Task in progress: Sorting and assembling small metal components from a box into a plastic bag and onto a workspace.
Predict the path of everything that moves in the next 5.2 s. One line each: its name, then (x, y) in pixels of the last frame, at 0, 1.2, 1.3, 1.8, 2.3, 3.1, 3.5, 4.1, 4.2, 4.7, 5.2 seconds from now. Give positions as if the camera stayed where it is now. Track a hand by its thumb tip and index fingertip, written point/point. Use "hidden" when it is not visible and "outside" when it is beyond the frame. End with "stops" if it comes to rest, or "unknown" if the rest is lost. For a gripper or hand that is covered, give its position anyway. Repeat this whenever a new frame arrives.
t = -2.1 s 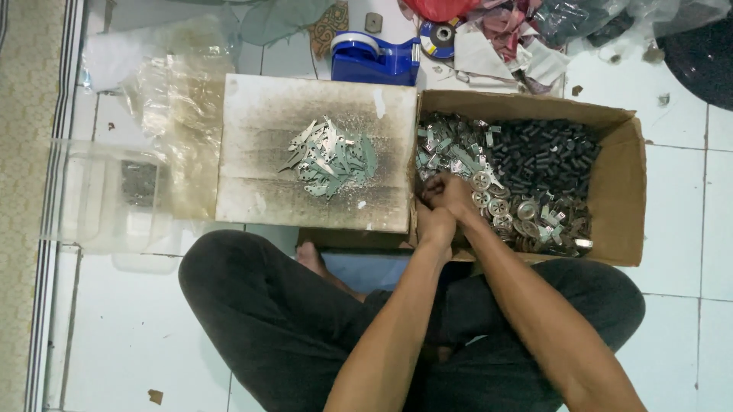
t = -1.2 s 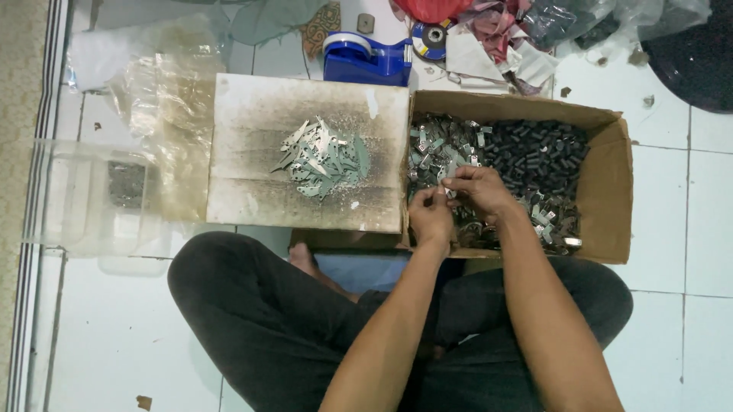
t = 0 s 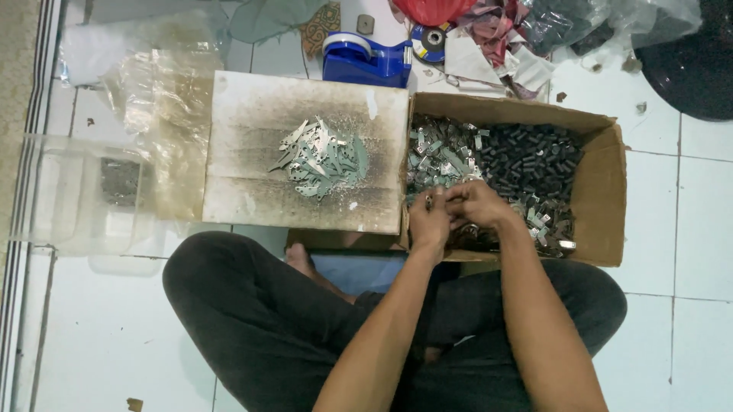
shiny pointed metal blade: (434, 199) hidden hidden (436, 177) (421, 148) (336, 135) stops
gray tapered metal blade: hidden hidden (473, 141) (478, 136) (450, 172) (361, 149) (369, 146) stops
left hand: (439, 188)/(439, 191) (427, 188)/(438, 191) (427, 185)/(437, 186) (434, 175)/(445, 175) (433, 166)/(429, 150) (324, 153)/(324, 134) (361, 158)/(362, 142) (441, 213)/(414, 194) (445, 217)/(414, 196) (455, 229)/(427, 199) (454, 234)/(450, 232)
right hand: (439, 209)/(440, 204) (467, 164)/(475, 155) (468, 162)/(478, 152) (469, 147)/(478, 151) (449, 168)/(456, 170) (364, 157)/(359, 147) (431, 134)/(429, 127) (428, 179)/(427, 174) (418, 180)/(418, 176) (414, 179)/(418, 178) (414, 187)/(411, 183)

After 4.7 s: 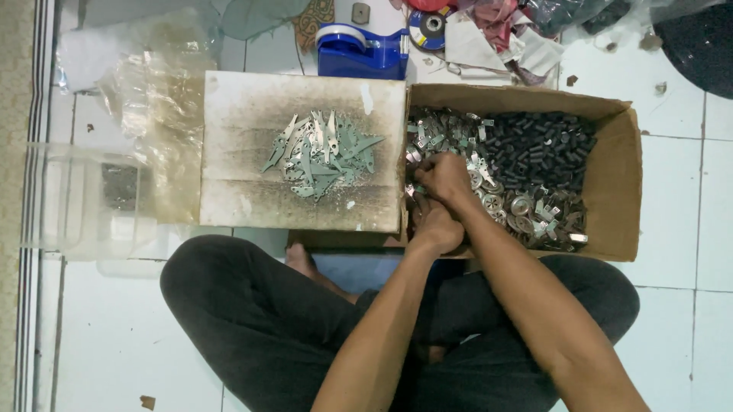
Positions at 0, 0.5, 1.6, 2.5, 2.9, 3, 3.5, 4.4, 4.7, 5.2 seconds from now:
left hand: (456, 225)/(428, 193) (455, 230)/(452, 227) (456, 239)/(430, 206) (433, 143)/(433, 144) (422, 143)/(424, 149) (423, 143)/(425, 151) (422, 147)/(422, 147) (425, 136)/(427, 132) (420, 135)/(418, 130) (418, 138)/(417, 133)
right hand: (415, 173)/(419, 171) (415, 181)/(412, 177) (418, 175)/(420, 175) (447, 177)/(447, 166) (438, 183)/(440, 170) (435, 183)/(435, 173) (433, 169)/(435, 163) (436, 169)/(437, 162) (432, 191)/(430, 171) (441, 168)/(444, 155)

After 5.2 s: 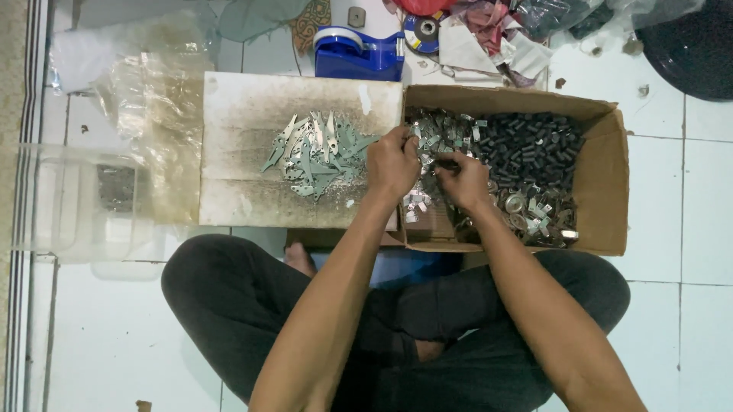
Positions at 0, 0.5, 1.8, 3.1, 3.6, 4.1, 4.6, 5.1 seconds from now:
gray pointed metal blade: hidden (422, 163) (324, 155) (304, 159) stops
left hand: (414, 141)/(413, 135) (416, 141)/(413, 135) (311, 149)/(293, 137) (435, 195)/(427, 192) (437, 196)/(431, 194) (434, 186)/(430, 183) (434, 206)/(429, 194) (437, 201)/(427, 188)
right hand: (436, 170)/(438, 157) (429, 183)/(428, 177) (325, 159)/(321, 149) (459, 173)/(462, 169) (467, 179)/(466, 175) (459, 185)/(464, 183) (455, 187)/(463, 186) (473, 176)/(477, 186)

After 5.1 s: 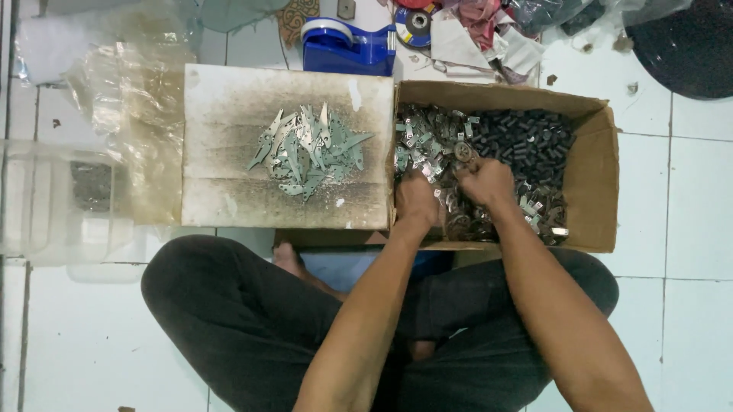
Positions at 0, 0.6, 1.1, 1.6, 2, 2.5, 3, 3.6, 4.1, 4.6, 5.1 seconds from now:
flat tapered metal blade: (457, 169) (446, 154) (337, 146) (355, 146) stops
left hand: (429, 199)/(420, 185) (435, 148)/(431, 145) (304, 137)/(299, 130) (314, 139)/(302, 132) (448, 225)/(435, 211) (441, 221)/(418, 198) (452, 237)/(426, 200) (456, 231)/(437, 191) (439, 211)/(416, 198) (434, 200)/(405, 189) (425, 167)/(426, 172)
right hand: (465, 173)/(469, 183) (450, 170)/(451, 173) (335, 179)/(332, 138) (355, 162)/(352, 140) (472, 156)/(469, 149) (470, 169)/(479, 159) (442, 174)/(440, 167) (437, 182)/(433, 169) (442, 196)/(429, 189) (431, 182)/(445, 157) (434, 147)/(435, 142)

